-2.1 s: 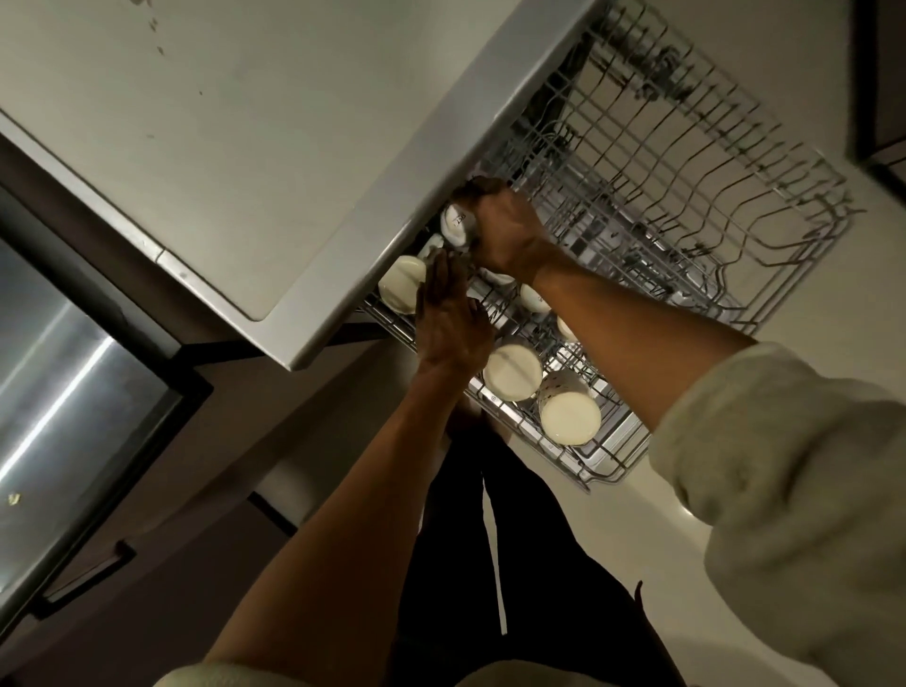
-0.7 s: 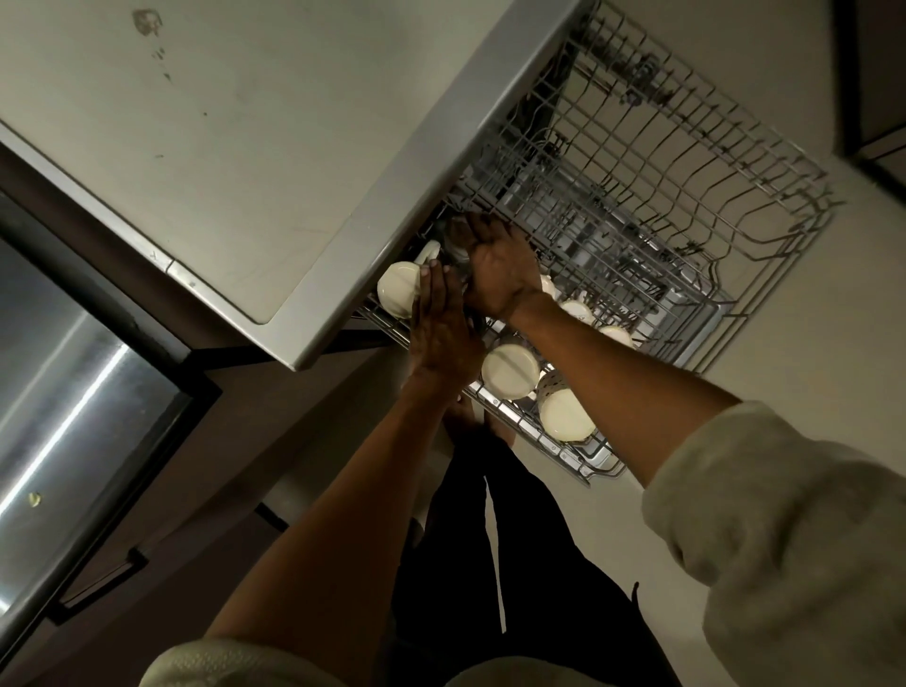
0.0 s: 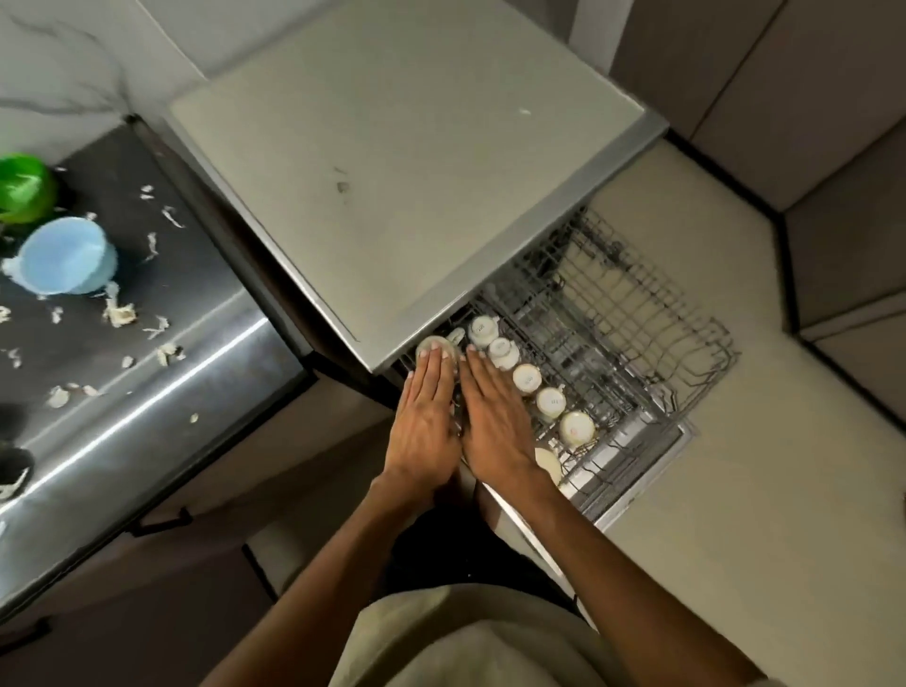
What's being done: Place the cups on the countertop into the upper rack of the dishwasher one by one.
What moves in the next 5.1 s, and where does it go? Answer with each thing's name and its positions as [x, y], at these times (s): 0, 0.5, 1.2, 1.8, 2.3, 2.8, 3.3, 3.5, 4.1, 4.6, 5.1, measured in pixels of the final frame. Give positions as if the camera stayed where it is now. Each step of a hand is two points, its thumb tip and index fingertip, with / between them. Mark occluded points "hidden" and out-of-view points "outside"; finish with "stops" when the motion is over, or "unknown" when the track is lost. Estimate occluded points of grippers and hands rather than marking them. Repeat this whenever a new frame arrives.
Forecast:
white teacup with blue print: hidden outside outside outside outside [84, 366] [270, 417] [370, 430] [466, 455] [502, 430] [522, 364]
left hand: [451, 408]/[445, 353] [267, 421]/[223, 377] outside outside outside [31, 379]/[31, 360] [283, 412]/[245, 420] [385, 443]/[357, 430] [481, 491]/[455, 441] [512, 456]/[491, 416] [535, 380]/[510, 365]
right hand: [460, 411]/[467, 358] [266, 411]/[255, 354] outside outside outside [81, 410]/[67, 338] [295, 448]/[278, 391] [387, 459]/[376, 411] [481, 481]/[469, 435] [543, 428]/[526, 417] [553, 354]/[540, 348]

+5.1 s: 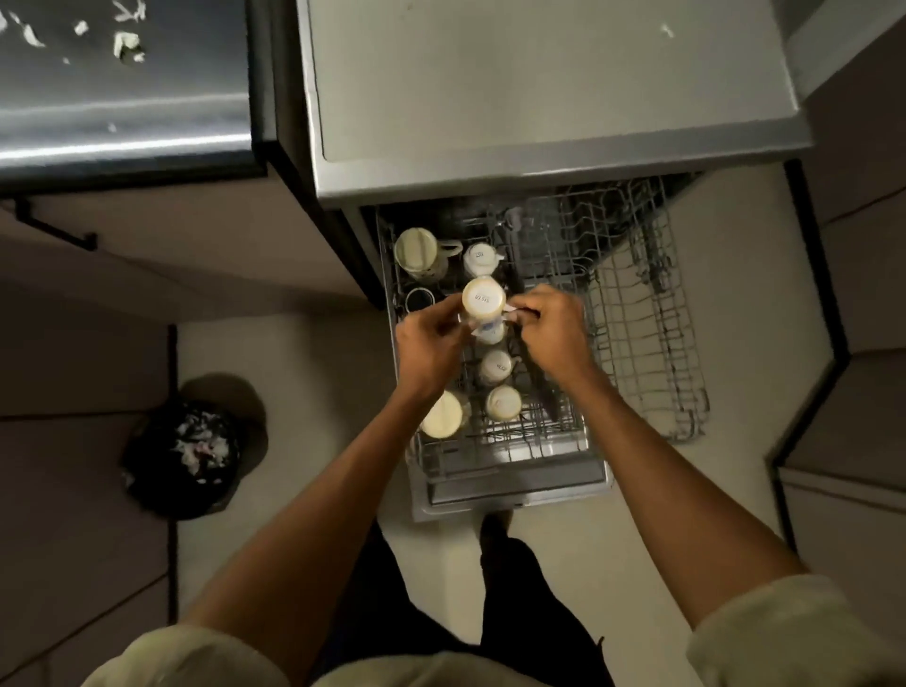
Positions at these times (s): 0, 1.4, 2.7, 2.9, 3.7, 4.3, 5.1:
white teacup with blue print: [484, 302] [475, 227] stops
left hand: [481, 320]/[469, 293] [463, 267]/[464, 232] [463, 269]/[467, 241] [462, 269]/[468, 236] [472, 279]/[469, 234] [467, 271]/[472, 233] [468, 273]/[468, 231]
right hand: [520, 312]/[512, 298] [501, 227]/[494, 221] [500, 232]/[493, 236] [499, 228]/[495, 230] [504, 248]/[491, 230] [472, 230]/[473, 222] [476, 241]/[475, 223]

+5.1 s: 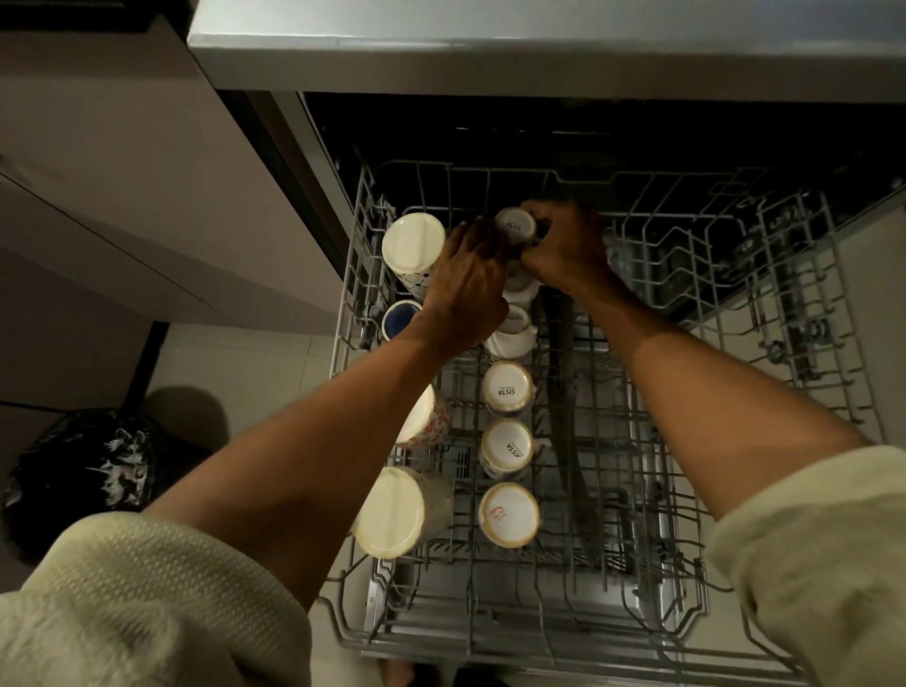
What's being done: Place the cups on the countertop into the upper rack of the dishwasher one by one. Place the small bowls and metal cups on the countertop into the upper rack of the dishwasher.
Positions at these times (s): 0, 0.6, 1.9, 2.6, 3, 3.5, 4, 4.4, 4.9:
left hand: [489, 292]/[499, 232] [485, 289]/[497, 250] [162, 213]/[160, 67] outside outside outside outside outside outside
right hand: [510, 248]/[512, 222] [533, 238]/[516, 223] [217, 215]/[270, 93] unknown

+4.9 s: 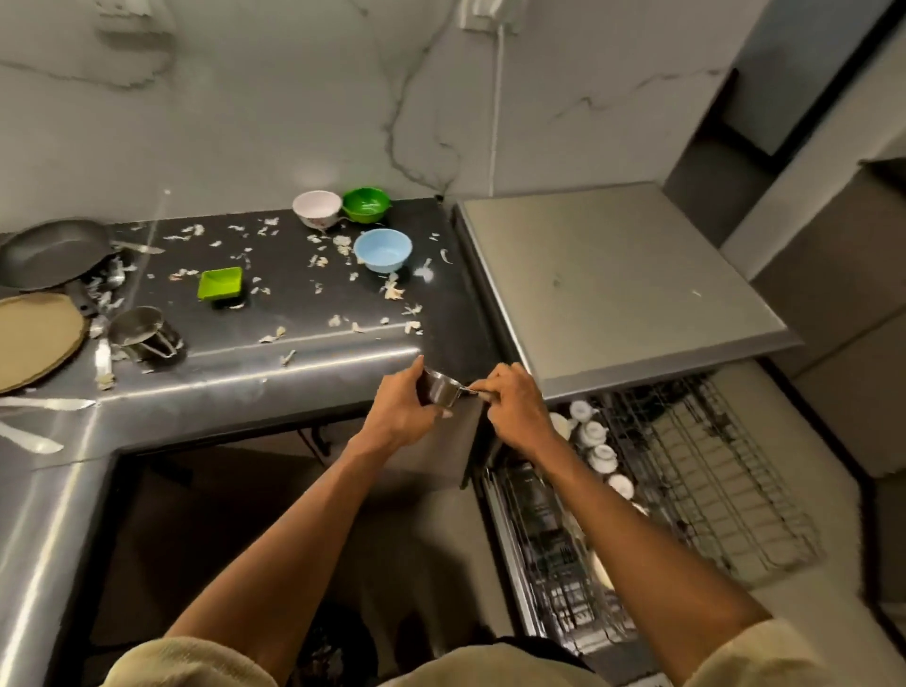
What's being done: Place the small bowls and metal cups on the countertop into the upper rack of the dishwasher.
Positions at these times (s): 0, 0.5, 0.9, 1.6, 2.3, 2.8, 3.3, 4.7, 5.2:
smaller steel measuring cup: [440, 388] [636, 503] [743, 573] [747, 562] [763, 546] [748, 554] [744, 555] [737, 565] [737, 565]
left hand: [459, 414]/[433, 372] [644, 504]/[624, 501] [743, 562]/[744, 566] [751, 558]/[737, 561] [743, 554]/[756, 551] [748, 559]/[749, 557] [741, 570]/[737, 555] [590, 508]/[575, 466] [349, 490]/[334, 440]
right hand: [499, 399]/[476, 390] [674, 495]/[711, 441] [754, 580]/[758, 542] [744, 575]/[767, 553] [750, 556]/[764, 535] [739, 560]/[751, 547] [735, 572]/[741, 553] [599, 510]/[600, 468] [361, 481]/[360, 428]

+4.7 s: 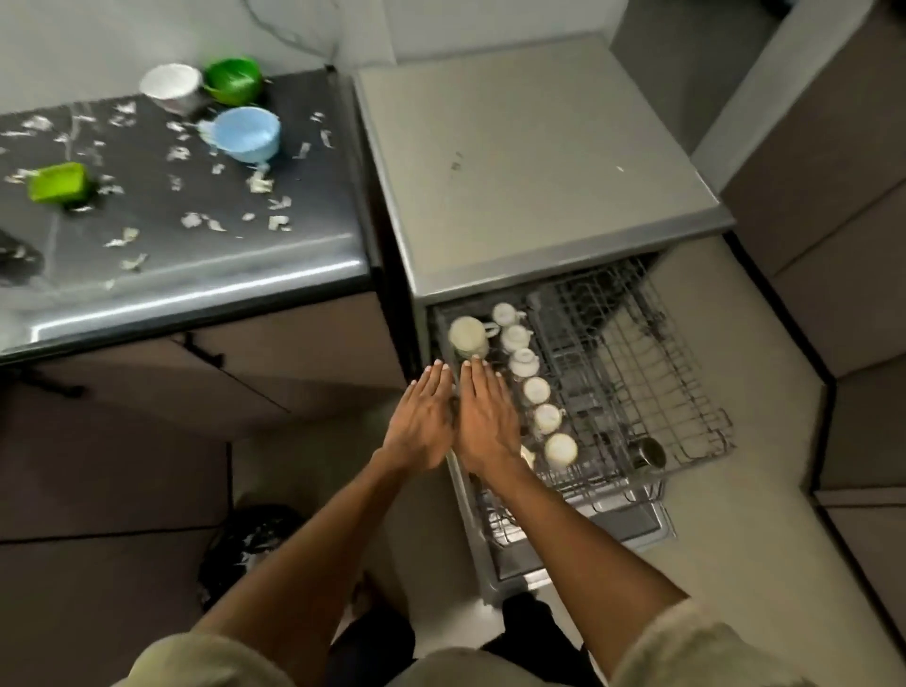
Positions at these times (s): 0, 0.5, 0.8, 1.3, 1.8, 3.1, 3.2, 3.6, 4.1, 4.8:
larger steel measuring cup: hidden outside outside outside outside [247, 377] [298, 397] [490, 461] [695, 531] [704, 427]
left hand: [449, 403]/[443, 363] [155, 391]/[138, 341] [57, 368]/[33, 324] outside outside [237, 428]/[220, 374] [274, 453]/[264, 392] [486, 535]/[468, 466] [694, 606]/[687, 546] [709, 497]/[696, 439]
right hand: [463, 405]/[471, 364] [166, 381]/[159, 326] [72, 347]/[62, 295] [13, 268]/outside outside [199, 414]/[249, 373] [241, 429]/[303, 382] [451, 481]/[513, 452] [682, 562]/[731, 523] [694, 448]/[715, 411]

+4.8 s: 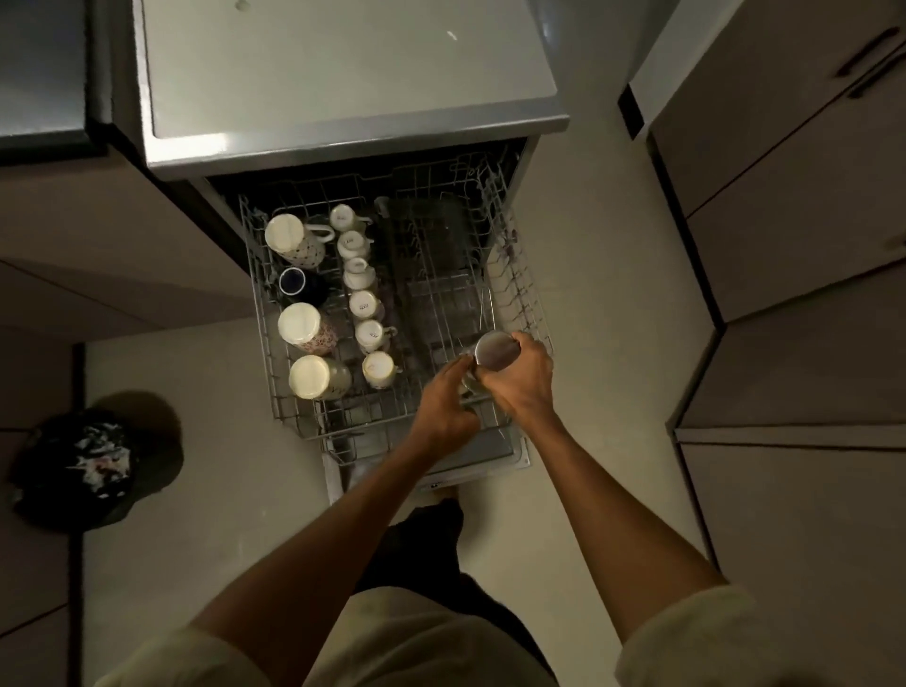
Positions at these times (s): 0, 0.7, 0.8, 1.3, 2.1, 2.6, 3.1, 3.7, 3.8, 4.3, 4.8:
larger steel measuring cup: [495, 351] [466, 300] [462, 301] [451, 297] [449, 301] [454, 302] [454, 302] [454, 302] [454, 302] hidden hidden
left hand: [465, 421]/[473, 361] [450, 335]/[454, 303] [449, 338]/[452, 306] [450, 331]/[449, 305] [449, 344]/[450, 303] [462, 347]/[432, 313] [381, 357]/[344, 328] outside outside outside outside
right hand: [469, 371]/[507, 335] [452, 311]/[473, 290] [446, 310]/[470, 287] [438, 310]/[462, 286] [455, 324]/[459, 290] [456, 348]/[457, 303] [383, 358]/[377, 313] [2, 506]/outside outside outside outside

